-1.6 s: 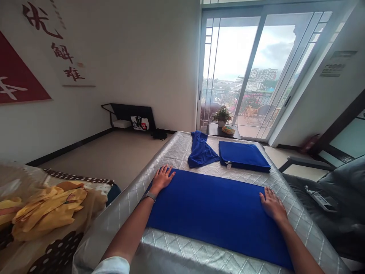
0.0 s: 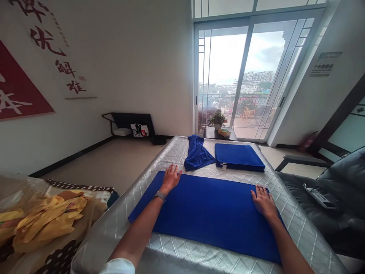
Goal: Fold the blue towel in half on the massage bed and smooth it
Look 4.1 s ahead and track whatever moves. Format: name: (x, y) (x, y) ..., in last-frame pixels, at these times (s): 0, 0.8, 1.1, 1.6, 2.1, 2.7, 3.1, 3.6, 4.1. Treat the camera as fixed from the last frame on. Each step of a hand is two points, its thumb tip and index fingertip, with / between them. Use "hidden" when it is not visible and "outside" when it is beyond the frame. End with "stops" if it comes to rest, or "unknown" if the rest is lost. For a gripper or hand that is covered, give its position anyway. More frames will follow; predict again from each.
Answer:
left hand: (181, 172)/(178, 166) (171, 177)/(168, 171) (171, 177)/(167, 170) (170, 176)/(167, 170) (168, 176)/(166, 170) (206, 209)/(207, 195) (156, 199)/(154, 188) (193, 213)/(194, 197) (161, 210)/(160, 195)
right hand: (252, 192)/(257, 186) (253, 193)/(258, 186) (255, 193)/(258, 186) (203, 186)/(207, 178) (260, 194)/(264, 188) (206, 207)/(209, 195) (267, 225)/(269, 213) (219, 217)/(222, 204) (257, 234)/(259, 220)

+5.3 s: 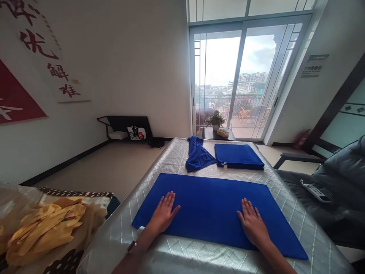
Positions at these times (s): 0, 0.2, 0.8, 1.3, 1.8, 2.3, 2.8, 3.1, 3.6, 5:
left hand: (178, 208)/(175, 194) (156, 206)/(151, 194) (189, 198)/(185, 187) (189, 199)/(185, 187) (162, 194)/(156, 186) (212, 187)/(211, 179) (193, 183)/(190, 175) (169, 177)/(165, 172) (176, 174)/(169, 170) (172, 177)/(165, 172)
right hand: (240, 214)/(242, 202) (271, 222)/(272, 211) (232, 204)/(234, 194) (235, 203)/(237, 192) (272, 208)/(276, 201) (210, 188)/(210, 180) (231, 188)/(233, 180) (261, 191)/(265, 185) (256, 189)/(257, 182) (259, 189)/(263, 184)

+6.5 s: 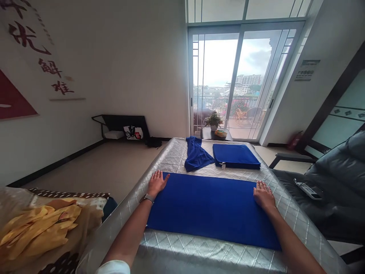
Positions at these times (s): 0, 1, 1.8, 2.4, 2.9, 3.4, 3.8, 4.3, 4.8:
left hand: (169, 175)/(161, 171) (191, 181)/(189, 175) (169, 175)/(162, 170) (211, 185)/(209, 178) (185, 179)/(182, 173) (169, 177)/(163, 172) (188, 180)/(183, 173) (210, 191)/(206, 181) (171, 187)/(166, 180)
right hand: (255, 188)/(258, 182) (234, 188)/(236, 181) (256, 188)/(259, 183) (208, 186)/(209, 178) (239, 188)/(240, 181) (257, 189)/(260, 184) (237, 188)/(237, 181) (210, 191)/(211, 183) (256, 196)/(260, 189)

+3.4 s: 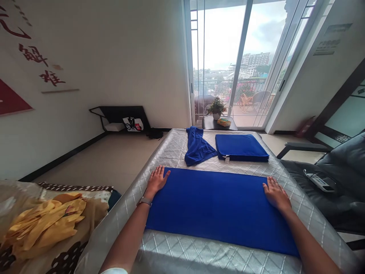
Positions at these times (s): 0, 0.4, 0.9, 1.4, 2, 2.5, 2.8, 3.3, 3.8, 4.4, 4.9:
left hand: (169, 172)/(163, 166) (189, 175)/(183, 168) (213, 187)/(209, 176) (171, 183)/(166, 175) (194, 195)/(189, 181) (174, 206)/(172, 191) (154, 205)/(148, 192) (210, 217)/(209, 197) (163, 208)/(157, 193) (178, 204)/(172, 189) (198, 206)/(194, 190)
right hand: (265, 184)/(269, 177) (242, 184)/(243, 175) (213, 187)/(214, 177) (264, 192)/(268, 184) (232, 196)/(233, 185) (248, 211)/(251, 197) (281, 217)/(288, 207) (212, 211)/(214, 197) (269, 224)/(268, 209) (252, 210)/(254, 198) (224, 205)/(227, 192)

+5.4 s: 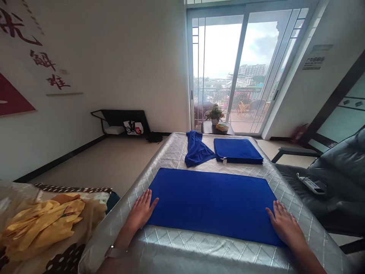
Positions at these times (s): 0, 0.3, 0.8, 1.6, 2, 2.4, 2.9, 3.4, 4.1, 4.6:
left hand: (157, 199)/(150, 190) (197, 194)/(194, 183) (204, 194)/(201, 182) (183, 181)/(179, 173) (215, 182)/(212, 174) (188, 175)/(185, 169) unknown
right hand: (269, 211)/(275, 202) (226, 195)/(227, 186) (216, 191)/(218, 183) (237, 188)/(237, 179) (211, 183)/(209, 174) (234, 183)/(235, 175) (260, 184)/(263, 179) (215, 180)/(215, 173) (242, 184)/(243, 177) (260, 187)/(263, 180)

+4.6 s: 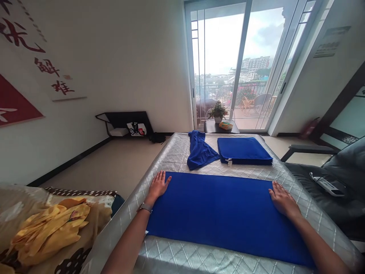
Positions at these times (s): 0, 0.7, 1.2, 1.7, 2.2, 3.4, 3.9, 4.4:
left hand: (171, 177)/(164, 171) (217, 185)/(216, 175) (169, 177)/(165, 171) (176, 175)/(171, 170) (211, 183)/(209, 175) (217, 182)/(215, 174) (199, 181)/(197, 172) (173, 176)/(167, 170)
right hand: (271, 190)/(273, 182) (215, 185)/(215, 176) (270, 188)/(273, 182) (261, 185)/(262, 177) (219, 185)/(220, 177) (216, 184)/(215, 176) (235, 185)/(236, 177) (271, 188)/(275, 181)

